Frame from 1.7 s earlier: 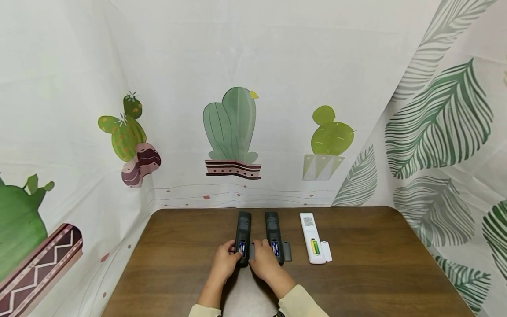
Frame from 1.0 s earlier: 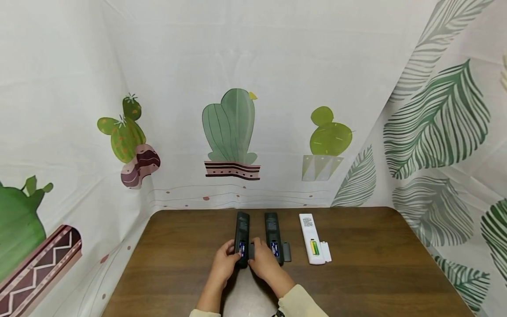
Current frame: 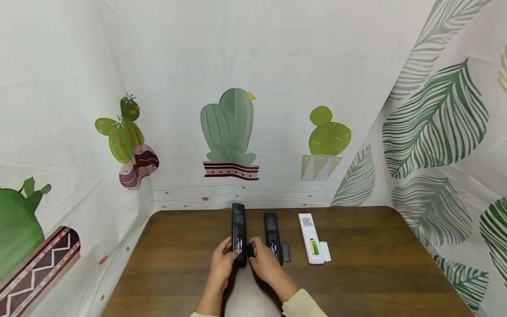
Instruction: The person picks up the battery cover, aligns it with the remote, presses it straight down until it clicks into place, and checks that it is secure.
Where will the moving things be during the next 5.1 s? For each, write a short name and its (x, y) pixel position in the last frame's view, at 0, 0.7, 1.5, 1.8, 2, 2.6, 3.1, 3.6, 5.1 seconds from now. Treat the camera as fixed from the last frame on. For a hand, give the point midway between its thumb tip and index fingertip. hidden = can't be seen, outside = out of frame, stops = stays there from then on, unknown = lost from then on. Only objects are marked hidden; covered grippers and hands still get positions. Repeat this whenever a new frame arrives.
black remote control: (239, 233) (244, 227) (250, 229) (250, 229) (251, 228) (252, 227) stops
dark battery cover: (250, 250) (256, 245) (262, 241) (263, 239) (264, 237) (263, 233) (259, 236) (256, 240) (256, 240)
left hand: (237, 245) (243, 244) (248, 245) (248, 246) (249, 246) (252, 246) stops
right hand: (252, 252) (258, 246) (263, 242) (264, 239) (265, 238) (265, 235) (260, 236) (258, 239) (258, 240)

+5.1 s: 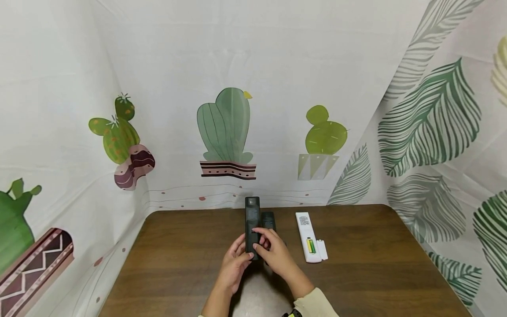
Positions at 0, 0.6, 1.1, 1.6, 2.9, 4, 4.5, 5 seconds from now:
black remote control: (253, 227) (253, 228) (255, 229) (256, 230) (255, 230) (248, 233) (244, 236) (241, 237)
dark battery cover: (253, 240) (254, 239) (255, 241) (256, 242) (255, 243) (249, 242) (245, 244) (242, 246)
left hand: (251, 245) (251, 245) (253, 246) (254, 247) (254, 246) (246, 247) (243, 247) (240, 248)
right hand: (255, 239) (259, 234) (262, 229) (261, 231) (261, 231) (255, 241) (252, 246) (249, 247)

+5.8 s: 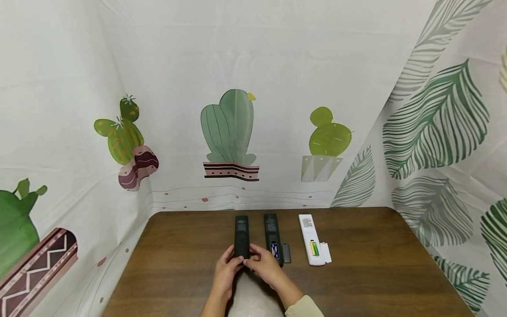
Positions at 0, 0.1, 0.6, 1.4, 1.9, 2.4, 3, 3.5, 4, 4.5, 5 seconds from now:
left hand: (239, 252) (238, 253) (237, 256) (236, 258) (235, 259) (239, 255) (250, 253) (256, 254) (259, 256) (260, 257) (263, 259)
right hand: (248, 254) (247, 255) (246, 258) (247, 259) (247, 259) (251, 255) (260, 246) (269, 243) (279, 244) (285, 245) (286, 248)

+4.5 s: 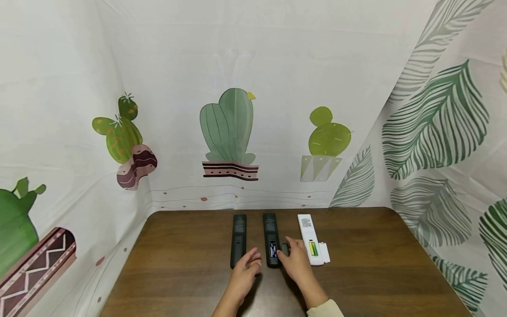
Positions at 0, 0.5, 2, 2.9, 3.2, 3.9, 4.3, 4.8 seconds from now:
left hand: (259, 257) (261, 259) (269, 259) (268, 258) (268, 256) (270, 256) stops

